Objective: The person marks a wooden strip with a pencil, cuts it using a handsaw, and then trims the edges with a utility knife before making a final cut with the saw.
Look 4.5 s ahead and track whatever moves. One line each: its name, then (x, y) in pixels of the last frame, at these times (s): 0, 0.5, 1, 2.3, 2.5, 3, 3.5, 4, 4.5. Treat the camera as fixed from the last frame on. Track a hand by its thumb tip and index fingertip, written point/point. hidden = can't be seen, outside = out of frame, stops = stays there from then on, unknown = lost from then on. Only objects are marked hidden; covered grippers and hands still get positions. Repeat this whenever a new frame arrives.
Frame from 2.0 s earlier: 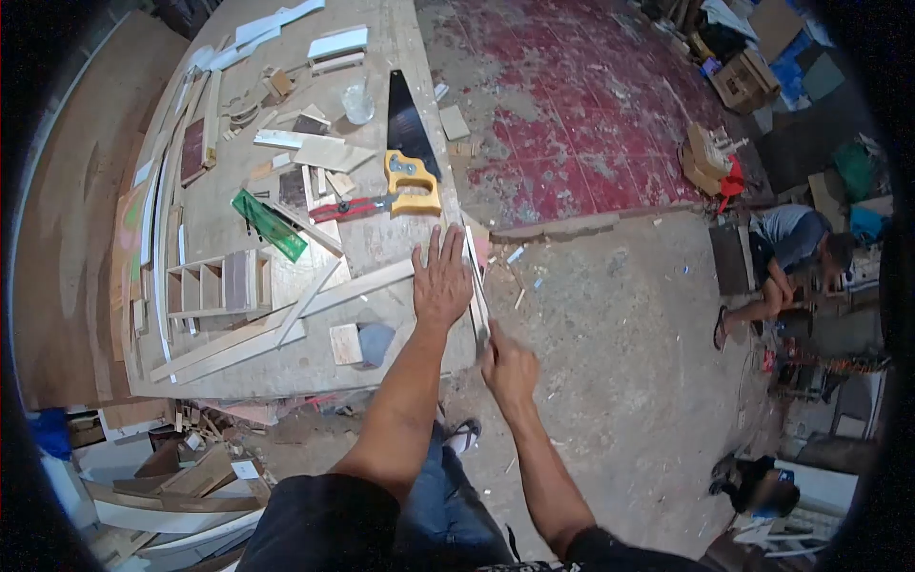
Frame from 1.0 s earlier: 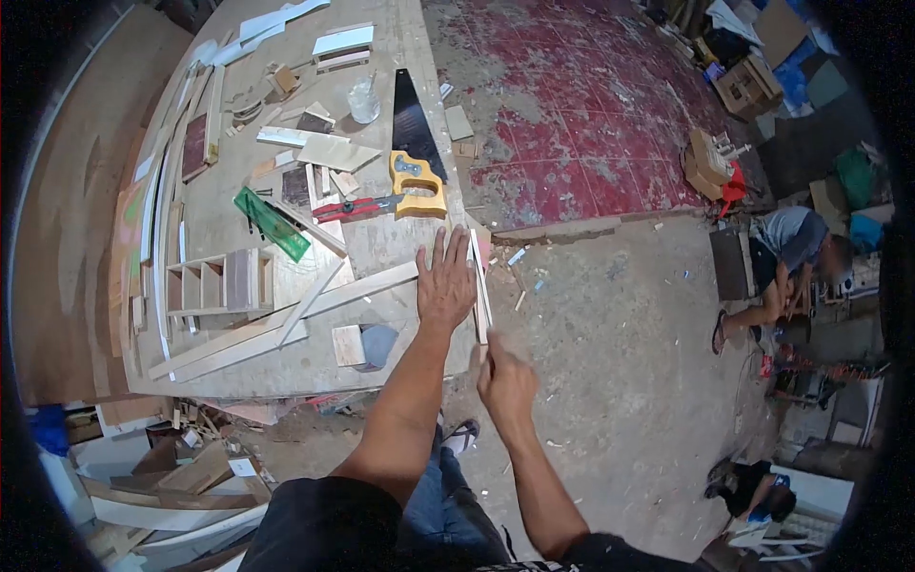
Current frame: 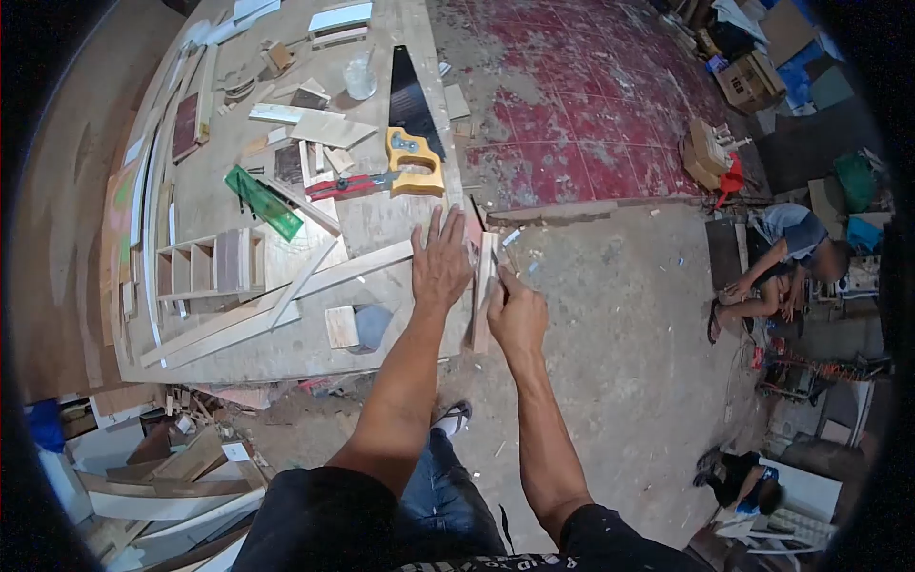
short pale wooden strip: (485, 290) (472, 258) (471, 245) (470, 252) (469, 254) (471, 258) (473, 267) (473, 260) (472, 243)
thin blue-bladed saw with black handle: (497, 267) (475, 242) (475, 228) (474, 238) (475, 240) (475, 249) (479, 264) (476, 252) (474, 238)
right hand: (500, 285)/(499, 272) (468, 263)/(474, 252) (469, 257)/(475, 258) (472, 259)/(479, 249) (471, 269)/(476, 258) (476, 283)/(481, 267) (476, 298)/(482, 274) (472, 292)/(478, 274) (467, 274)/(476, 246)

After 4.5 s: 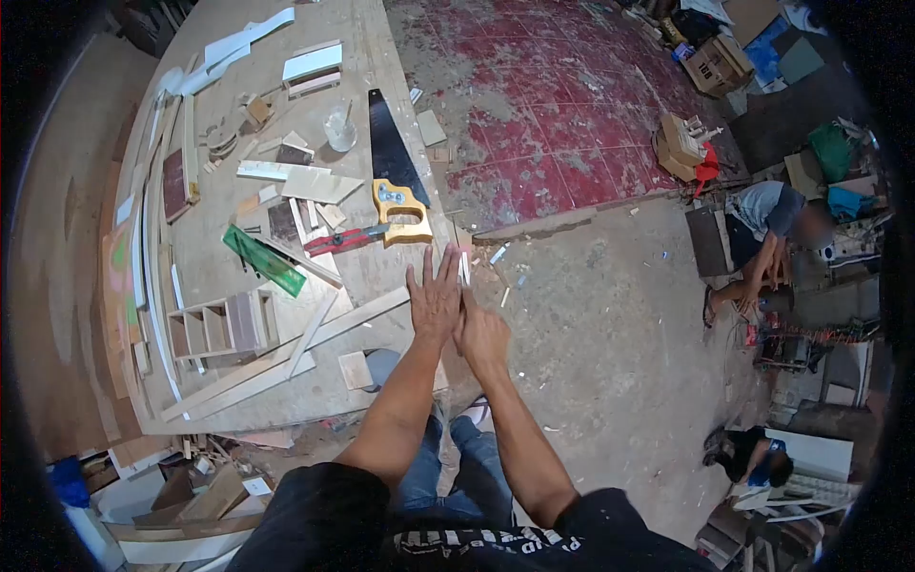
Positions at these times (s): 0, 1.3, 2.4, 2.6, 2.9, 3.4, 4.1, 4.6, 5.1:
short pale wooden strip: (463, 283) (468, 308) (466, 306) (463, 279) (462, 287) (468, 298) (464, 280) (460, 269) (465, 285)
thin blue-bladed saw with black handle: (465, 280) (477, 330) (473, 319) (463, 279) (463, 280) (486, 320) (464, 274) (461, 262) (466, 285)
right hand: (462, 314)/(467, 287) (478, 378)/(482, 353) (476, 362)/(476, 337) (466, 312)/(464, 283) (466, 318)/(473, 292) (502, 359)/(499, 333) (466, 297)/(469, 287) (460, 286)/(463, 270) (468, 323)/(474, 299)

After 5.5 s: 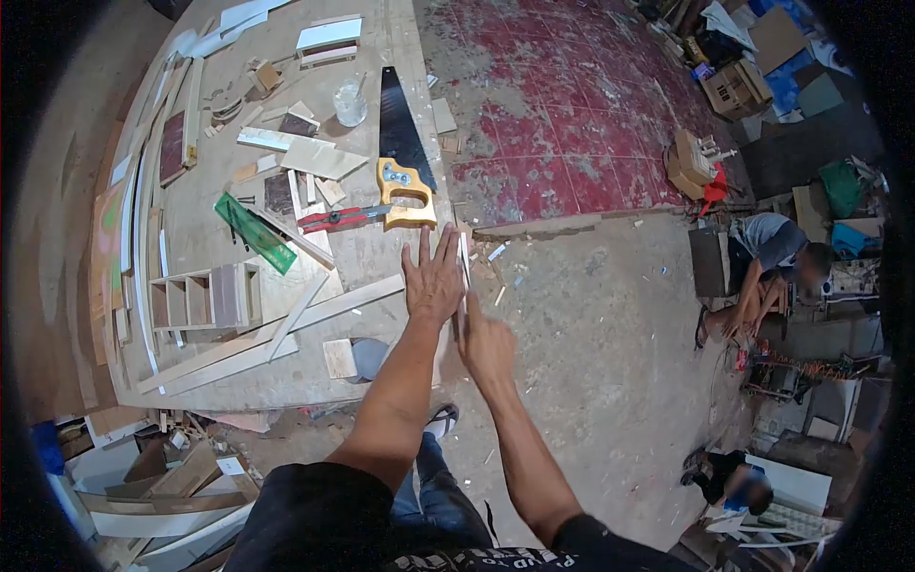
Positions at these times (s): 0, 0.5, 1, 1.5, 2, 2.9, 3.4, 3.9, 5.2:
short pale wooden strip: (463, 277) (465, 285) (466, 293) (464, 271) (487, 341) (383, 452) (292, 424) (328, 438) (439, 303)
thin blue-bladed saw with black handle: (467, 280) (466, 264) (475, 315) (467, 278) (501, 301) (649, 508) (389, 331) (344, 274) (344, 274)
handsaw with yellow handle: (402, 153) (402, 153) (402, 153) (402, 153) (402, 153) (402, 153) (402, 153) (395, 145) (554, 311)
right hand: (466, 322)/(471, 293) (461, 293)/(466, 269) (474, 362)/(481, 337) (465, 311)/(469, 288) (499, 356)/(509, 327) (682, 489)/(670, 468) (442, 361)/(432, 351) (412, 229)/(393, 192) (587, 359)/(591, 339)

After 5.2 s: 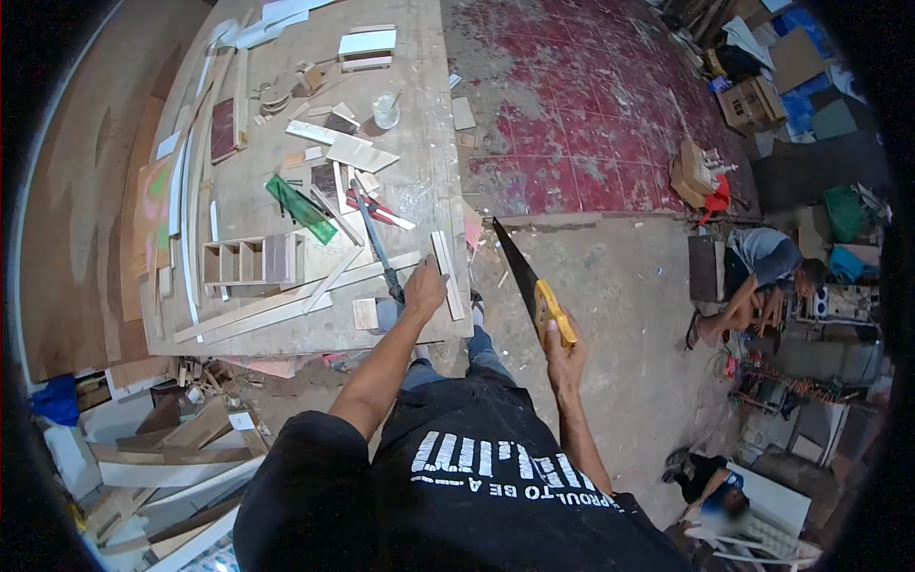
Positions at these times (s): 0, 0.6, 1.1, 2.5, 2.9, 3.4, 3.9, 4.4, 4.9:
short pale wooden strip: (448, 275) (462, 278) (468, 281) stops
handsaw with yellow handle: (532, 286) (507, 295) (497, 290) (481, 295) (485, 297) (478, 272) (476, 253) (480, 263) (486, 294)
left hand: (447, 277)/(432, 264) (455, 282)/(451, 234) (455, 285)/(463, 237) (456, 293)/(462, 239) stops
right hand: (551, 322)/(557, 309) (517, 338)/(528, 322) (500, 333)/(513, 316) (473, 328)/(488, 308) (481, 333)/(492, 315) (472, 297)/(489, 281) (478, 264)/(483, 261) (484, 276)/(488, 267) (490, 319)/(494, 307)

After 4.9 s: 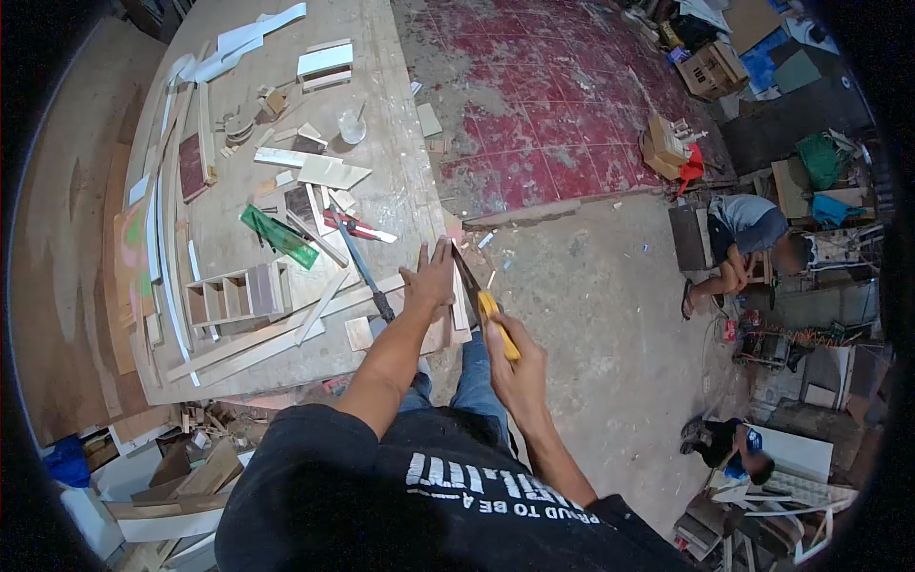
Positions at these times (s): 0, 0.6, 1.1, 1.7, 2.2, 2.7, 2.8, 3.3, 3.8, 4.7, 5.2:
handsaw with yellow handle: (480, 295) (463, 257) (470, 273) (466, 276) (466, 264) (464, 252) (463, 253) (466, 249) (473, 280) (477, 286) (473, 268)
right hand: (488, 319)/(490, 307) (465, 281)/(468, 271) (476, 302)/(478, 295) (470, 286)/(471, 279) (476, 290)/(475, 282) (470, 270)/(469, 264) (469, 265)/(469, 258) (471, 263)/(470, 259) (482, 305)/(482, 294) (480, 316)/(480, 305) (474, 298)/(477, 286)

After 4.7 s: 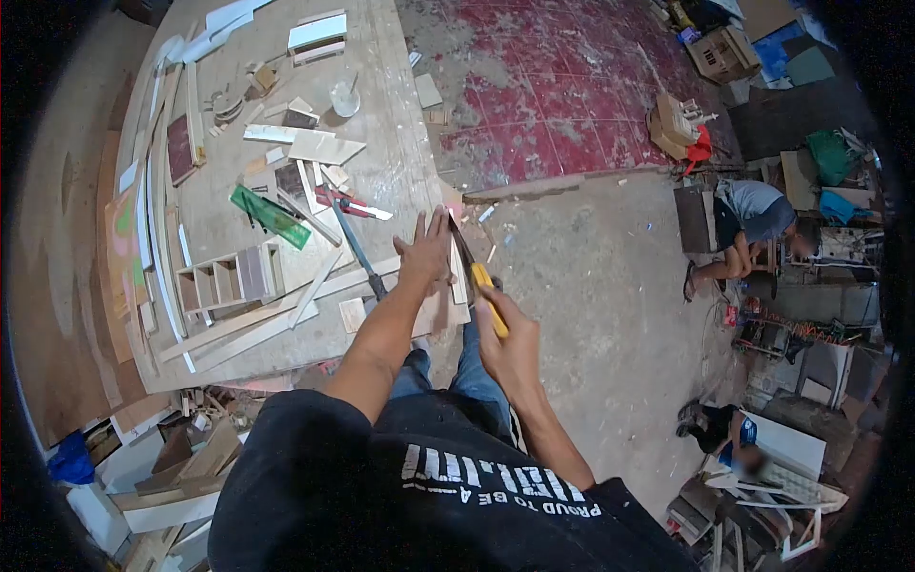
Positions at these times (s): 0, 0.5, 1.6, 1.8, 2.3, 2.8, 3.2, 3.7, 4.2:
handsaw with yellow handle: (476, 272) (472, 250) (466, 248) (467, 253) (466, 259) (477, 283) (468, 268) (471, 284) (466, 261)
left hand: (449, 278)/(446, 216) (453, 290)/(452, 217) (449, 253)/(441, 213) (445, 238)/(440, 210) (443, 234)/(440, 209) (445, 245)/(441, 213) (443, 236)/(440, 210) (445, 249)/(442, 215) (447, 244)/(441, 215)
right hand: (479, 304)/(480, 292) (473, 282)/(477, 269) (472, 287)/(473, 271) (471, 293)/(473, 277) (469, 303)/(474, 284) (478, 329)/(488, 300) (468, 313)/(476, 293) (469, 328)/(480, 301) (470, 278)/(478, 262)

